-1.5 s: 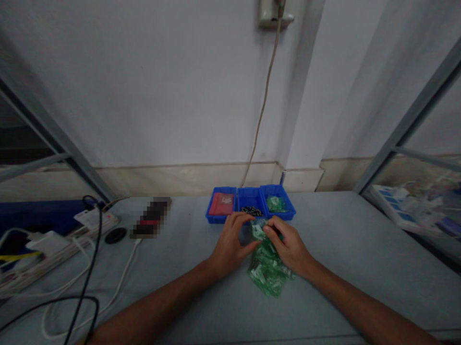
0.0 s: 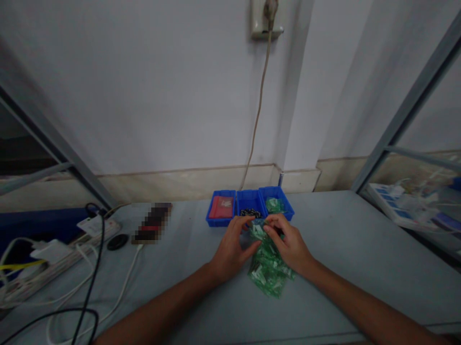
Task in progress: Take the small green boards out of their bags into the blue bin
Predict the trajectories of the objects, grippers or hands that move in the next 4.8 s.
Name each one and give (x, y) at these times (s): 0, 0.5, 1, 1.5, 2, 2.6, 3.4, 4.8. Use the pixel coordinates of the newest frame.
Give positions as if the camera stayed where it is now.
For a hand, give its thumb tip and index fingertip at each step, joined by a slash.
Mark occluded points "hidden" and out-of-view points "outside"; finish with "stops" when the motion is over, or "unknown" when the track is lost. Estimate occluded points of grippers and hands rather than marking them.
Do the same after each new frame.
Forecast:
left hand: (257, 241)/(254, 219) (258, 243)/(253, 222) (256, 235)/(257, 235) (253, 233)/(258, 230) (251, 230)/(254, 232) (247, 229)/(254, 222) (248, 235)/(258, 218) (253, 238)/(257, 218)
right hand: (266, 228)/(265, 224) (266, 227)/(266, 219) (266, 229)/(264, 234) (264, 229)/(265, 229) (267, 227)/(261, 230) (266, 228)/(258, 225) (266, 232)/(259, 227) (267, 225)/(263, 225)

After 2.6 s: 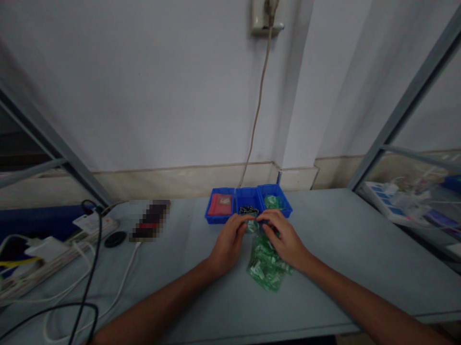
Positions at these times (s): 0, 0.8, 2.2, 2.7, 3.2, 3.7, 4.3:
left hand: (246, 225)/(253, 219) (247, 232)/(257, 215) (252, 234)/(256, 215) (250, 226)/(250, 236) (248, 226)/(247, 238) (247, 224)/(247, 232) (251, 232)/(256, 217)
right hand: (265, 225)/(256, 222) (264, 229)/(258, 223) (266, 221)/(262, 221) (265, 224)/(259, 222) (265, 226)/(257, 226) (263, 227)/(257, 225) (262, 224)/(266, 232)

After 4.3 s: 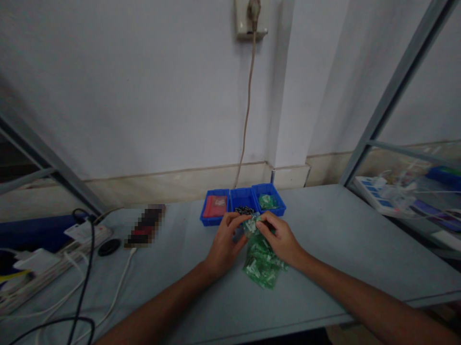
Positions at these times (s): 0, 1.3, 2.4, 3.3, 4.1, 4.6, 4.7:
left hand: (246, 232)/(250, 217) (245, 228)/(246, 217) (240, 225)/(246, 237) (245, 227)/(246, 236) (245, 231)/(247, 236) (246, 231)/(249, 236) (246, 232)/(248, 241)
right hand: (257, 223)/(261, 231) (255, 227)/(265, 238) (255, 228)/(259, 237) (254, 235)/(248, 226) (259, 225)/(256, 219) (254, 236)/(250, 225) (256, 231)/(253, 229)

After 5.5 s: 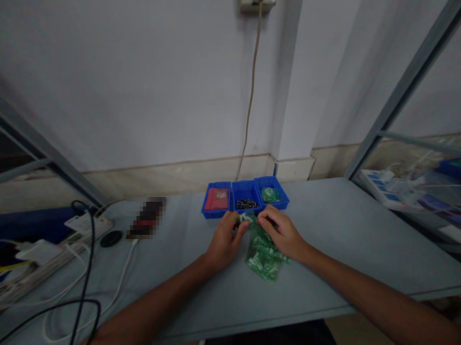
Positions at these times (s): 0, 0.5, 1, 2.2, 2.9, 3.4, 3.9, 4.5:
small green board in a clear bag: (248, 219) (250, 223) (259, 223) (247, 221) (249, 225) (256, 214) (256, 216) (253, 222)
left hand: (246, 222)/(244, 229) (247, 221)/(245, 232) (249, 228)/(253, 213) (245, 220)/(241, 232) (247, 224)/(245, 234) (245, 222)/(245, 213) (248, 229)/(257, 217) (248, 224)/(250, 221)
right hand: (260, 219)/(259, 227) (255, 230)/(250, 221) (261, 222)/(260, 224) (258, 225)/(255, 210) (256, 232)/(249, 218) (261, 216)/(264, 225) (261, 217)/(264, 229) (259, 218)/(256, 221)

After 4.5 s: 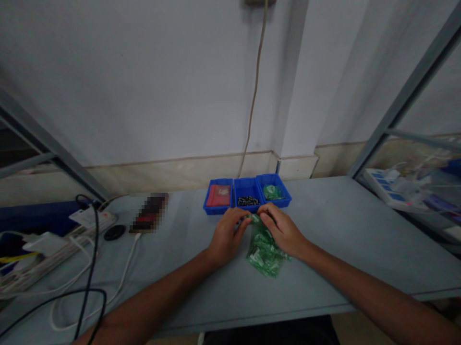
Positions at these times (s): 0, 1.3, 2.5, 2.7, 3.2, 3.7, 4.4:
left hand: (250, 220)/(252, 218) (248, 222)/(248, 202) (247, 214)/(247, 228) (246, 214)/(248, 228) (244, 215)/(247, 213) (249, 218)/(248, 224) (250, 218)/(247, 231)
right hand: (261, 214)/(258, 218) (260, 213)/(271, 225) (260, 222)/(259, 216) (260, 224)/(255, 215) (260, 214)/(264, 223) (262, 210)/(262, 223) (261, 223)/(253, 214)

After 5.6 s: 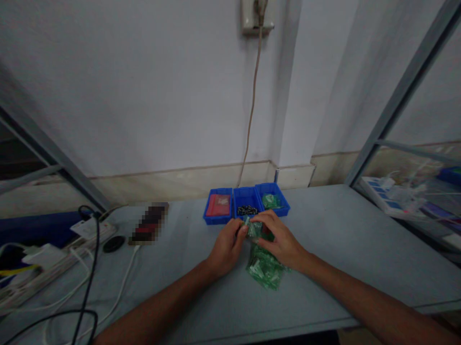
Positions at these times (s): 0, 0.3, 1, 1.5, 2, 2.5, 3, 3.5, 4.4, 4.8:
small green board in a clear bag: (253, 228) (259, 227) (254, 226) (254, 230) (271, 203) stops
small green board in a clear bag: hidden hidden hidden hidden hidden (263, 253) (257, 240) (253, 234) (256, 226) (254, 225)
left hand: (246, 227)/(246, 236) (247, 229)/(251, 230) (250, 229)/(248, 237) (248, 226)/(246, 239) (260, 242)/(265, 239) (269, 261)/(273, 243) (253, 235)/(257, 230) (247, 227)/(248, 223) (256, 234)/(253, 231) (254, 232)/(252, 231)
right hand: (256, 237)/(250, 222) (260, 224)/(267, 237) (263, 223)/(259, 223) (260, 229)/(253, 222) (274, 205)/(274, 218) (269, 210)/(263, 199) (264, 215)/(260, 216) (257, 227)/(257, 230) (264, 219)/(261, 220) (262, 222)/(259, 222)

